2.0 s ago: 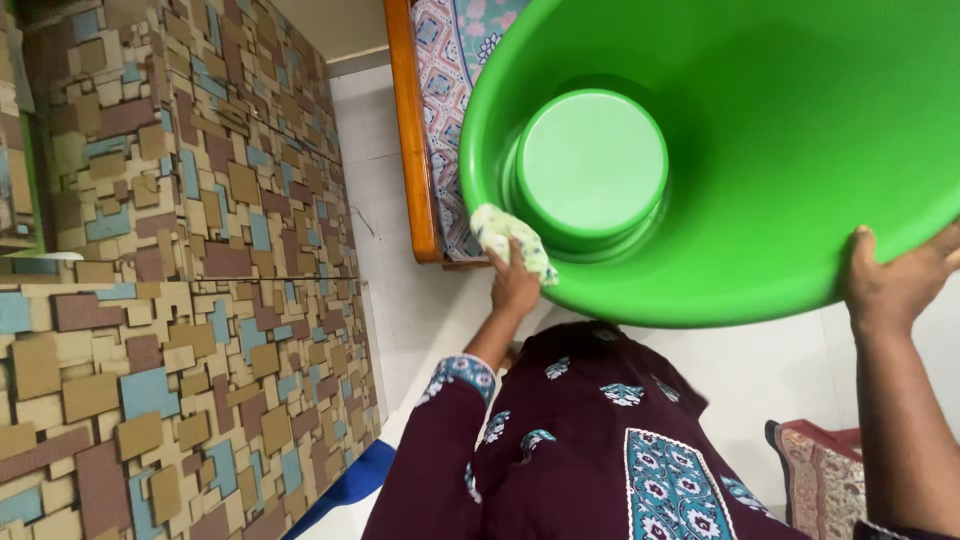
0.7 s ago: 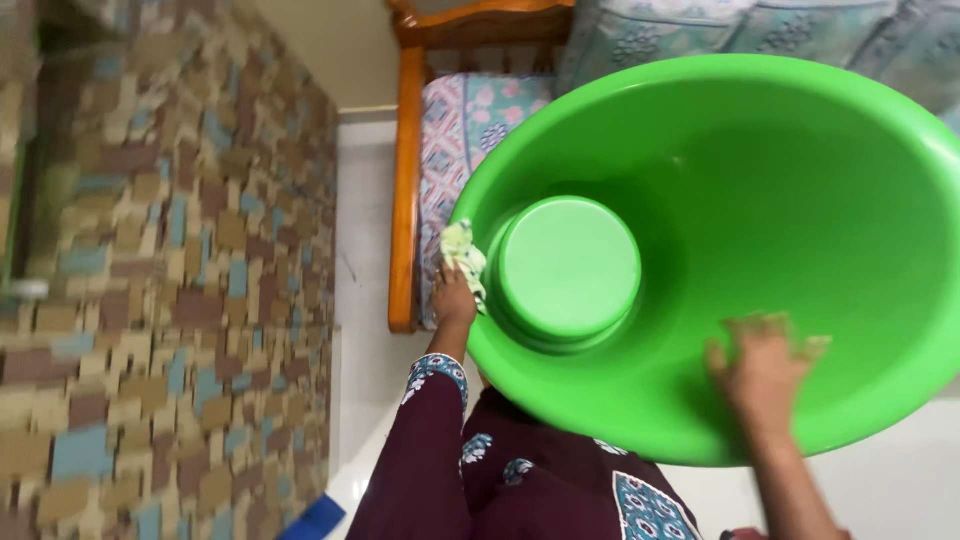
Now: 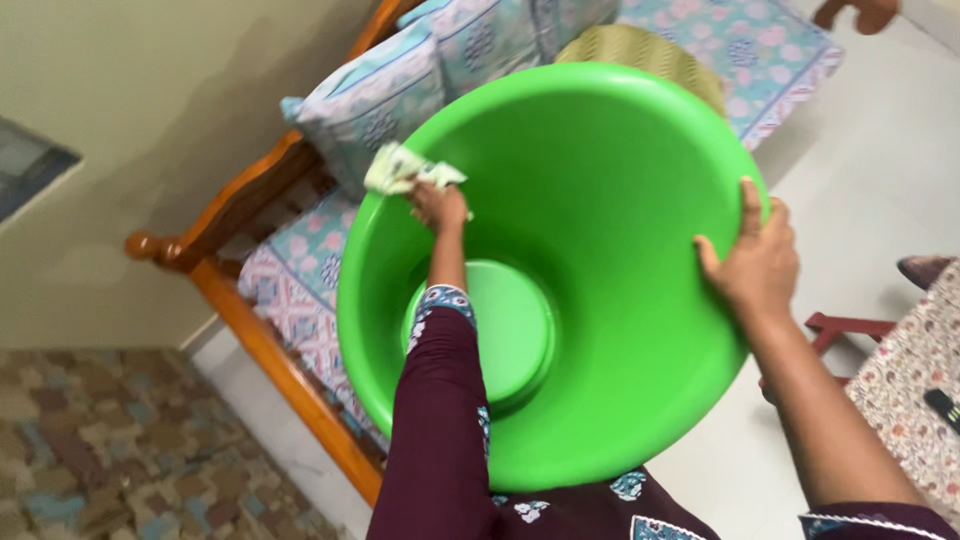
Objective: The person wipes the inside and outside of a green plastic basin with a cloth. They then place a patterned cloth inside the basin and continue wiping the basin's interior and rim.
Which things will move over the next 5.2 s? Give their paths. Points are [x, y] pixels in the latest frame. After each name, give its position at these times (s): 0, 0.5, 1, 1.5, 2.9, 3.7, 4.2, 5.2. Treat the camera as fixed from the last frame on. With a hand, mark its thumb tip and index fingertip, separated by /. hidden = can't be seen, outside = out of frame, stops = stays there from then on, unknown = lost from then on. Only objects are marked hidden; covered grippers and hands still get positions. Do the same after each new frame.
large green plastic basin: [552, 278] [572, 295] [557, 272] [547, 258] [506, 276] [492, 319] [507, 336] [531, 327]
green and white floral wiping cloth: [408, 172] [759, 172] [740, 206] [897, 100] [646, 317] [541, 477] [513, 444] [607, 424]
left hand: [450, 179]/[409, 171] [737, 246]/[762, 197] [724, 268]/[757, 225] [708, 328]/[655, 248] [676, 356]/[638, 285] [530, 482]/[523, 466] [539, 467]/[542, 462] [622, 466]/[605, 427]
right hand: [700, 243]/[751, 178] [795, 241]/[829, 204] [776, 222]/[795, 195] [879, 119]/[920, 95] [670, 340]/[657, 318] [537, 518]/[530, 494] [616, 387]/[632, 362] [645, 403]/[643, 395]

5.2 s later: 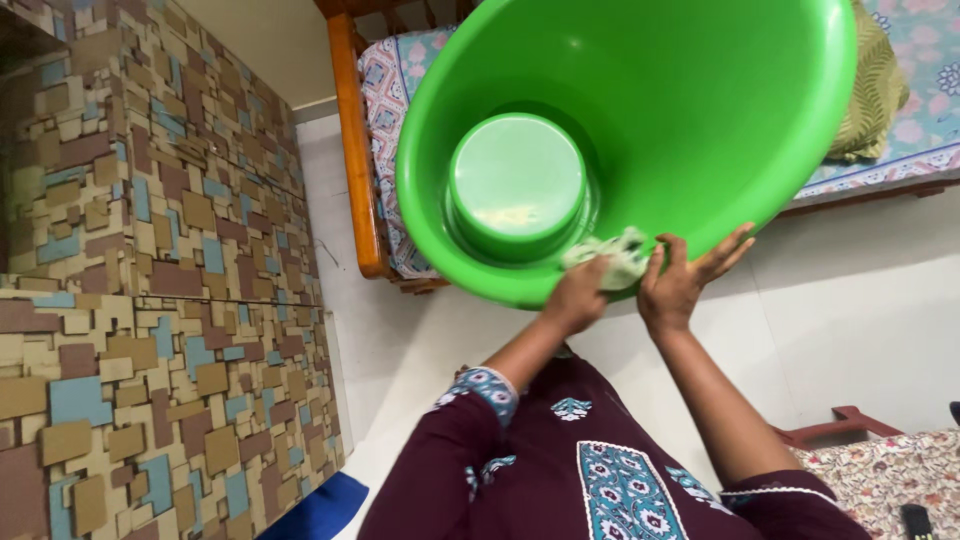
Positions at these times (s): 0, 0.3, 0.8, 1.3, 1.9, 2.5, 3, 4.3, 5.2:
large green plastic basin: [622, 127] [636, 124] [621, 114] [607, 113] [638, 115] [654, 115] [646, 118] [544, 109] [528, 59]
green and white floral wiping cloth: [612, 256] [477, 243] [605, 250] [649, 205] [766, 166] [727, 253] [821, 142] [627, 222] [633, 206]
left hand: [599, 291]/[608, 259] [505, 257]/[497, 253] [625, 299]/[613, 250] [646, 245]/[642, 211] [631, 291]/[672, 235] [517, 217]/[530, 209] [666, 273]/[673, 209] [443, 172]/[380, 154] [372, 64]/[316, 35]
right hand: [659, 246]/[661, 240] [662, 245]/[662, 243] [670, 244]/[675, 229] [683, 206]/[686, 199] [854, 104]/[843, 115] [781, 242]/[770, 236] [823, 165]/[843, 144] [680, 207]/[683, 191] [661, 182]/[679, 177]

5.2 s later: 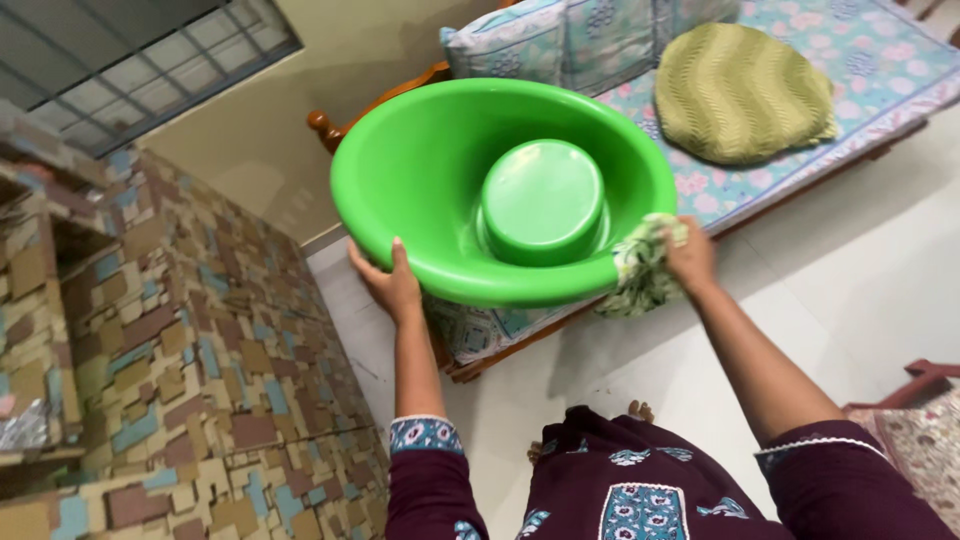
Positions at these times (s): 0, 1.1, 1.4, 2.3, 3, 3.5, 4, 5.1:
large green plastic basin: [504, 192] [539, 196] stops
green and white floral wiping cloth: [643, 264] [874, 220] [886, 194] [941, 92] [892, 60] stops
round olive leaf-patterned cushion: [742, 93] [742, 93] [742, 93] [742, 93] [770, 106] [778, 95] [824, 51] [719, 132]
left hand: [396, 242]/[348, 240] [864, 194]/[848, 184] [845, 141]/[843, 126] [811, 54]/[803, 55] [794, 96]/[780, 97] [788, 117]/[776, 113] [818, 99]/[805, 90] [693, 119]/[674, 123]
right hand: [658, 231]/[670, 221] [872, 219]/[872, 186] [889, 198]/[886, 184] [945, 109]/[954, 101] [808, 157]/[822, 164] [806, 139]/[813, 139] [830, 77]/[828, 51] [765, 126]/[754, 89]

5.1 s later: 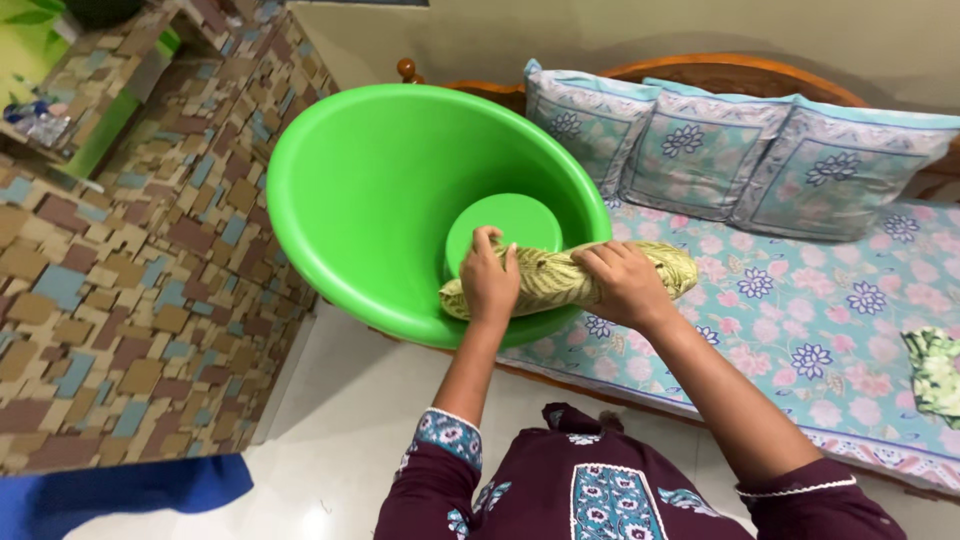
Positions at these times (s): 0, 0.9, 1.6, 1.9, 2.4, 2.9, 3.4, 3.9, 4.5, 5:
round olive leaf-patterned cushion: [567, 276] [581, 261] [589, 269] [581, 260] [549, 268] [512, 188] [513, 238] [512, 227] [495, 208] [496, 213]
left hand: [518, 242]/[497, 232] [532, 246]/[522, 248] [588, 316]/[576, 265] [560, 284]/[562, 228] [531, 288]/[542, 245] [466, 188]/[433, 171] [421, 221]/[414, 242] [424, 237]/[420, 258] [476, 285]/[437, 239] [472, 298]/[438, 246]
right hand: [578, 296]/[578, 256] [602, 289]/[632, 222] [609, 284]/[648, 217] [600, 266]/[632, 213] [623, 235]/[628, 223] [629, 235]/[619, 241] [589, 222]/[579, 224] [580, 224]/[576, 232] [563, 281]/[557, 222] [576, 279]/[560, 229]

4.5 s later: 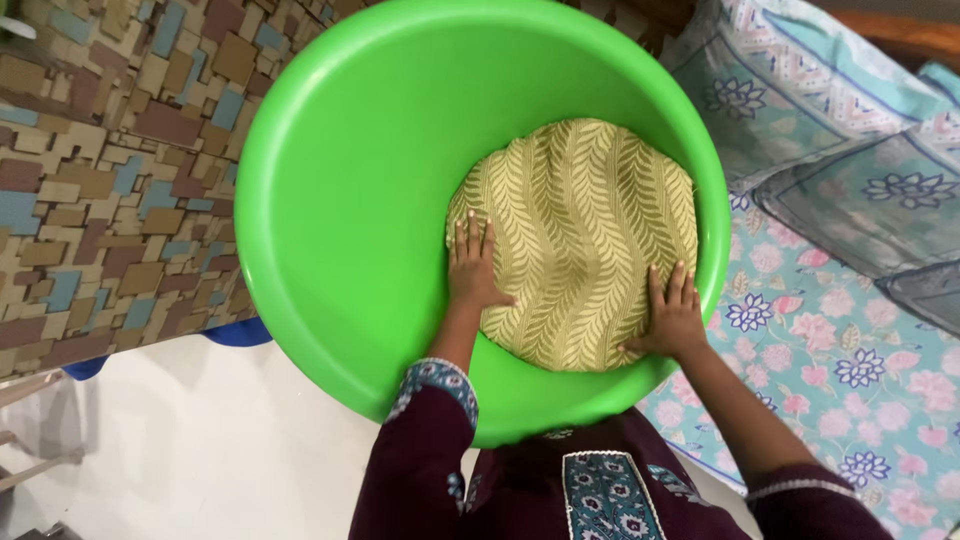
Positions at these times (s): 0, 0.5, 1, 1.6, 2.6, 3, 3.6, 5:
round olive leaf-patterned cushion: [571, 245] [568, 245] [573, 248] [575, 248] [568, 247] [565, 246] [562, 277] [571, 265]
left hand: [512, 303]/[485, 223] [501, 316]/[485, 228] [541, 350]/[500, 269] [547, 321]/[475, 305] [528, 334]/[475, 266] [505, 327]/[469, 265] [466, 309]/[452, 244] [512, 377]/[497, 318]
right hand: [620, 349]/[656, 263] [639, 347]/[657, 264] [633, 269]/[629, 174] [614, 328]/[660, 263] [557, 317]/[550, 238] [554, 279]/[537, 208] [538, 279]/[527, 191] [592, 368]/[628, 304]

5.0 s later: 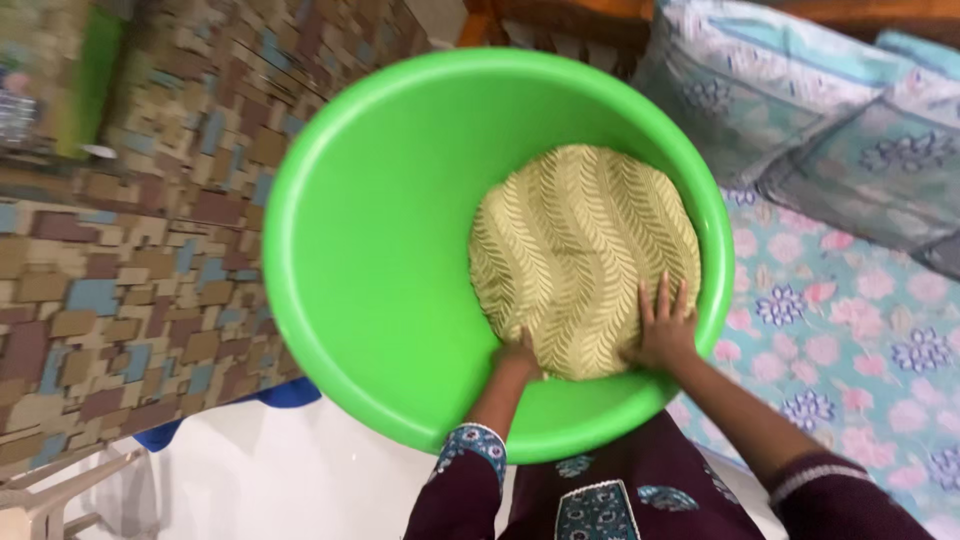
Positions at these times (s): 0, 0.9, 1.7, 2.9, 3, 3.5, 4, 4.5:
round olive leaf-patterned cushion: [583, 261] [613, 278] [605, 301] [637, 320] stops
left hand: [545, 377]/[522, 323] [559, 398]/[552, 360] [556, 408]/[566, 372] [936, 531]/[950, 460] outside outside outside outside
right hand: [621, 351]/[643, 283] [643, 427]/[655, 390] unknown

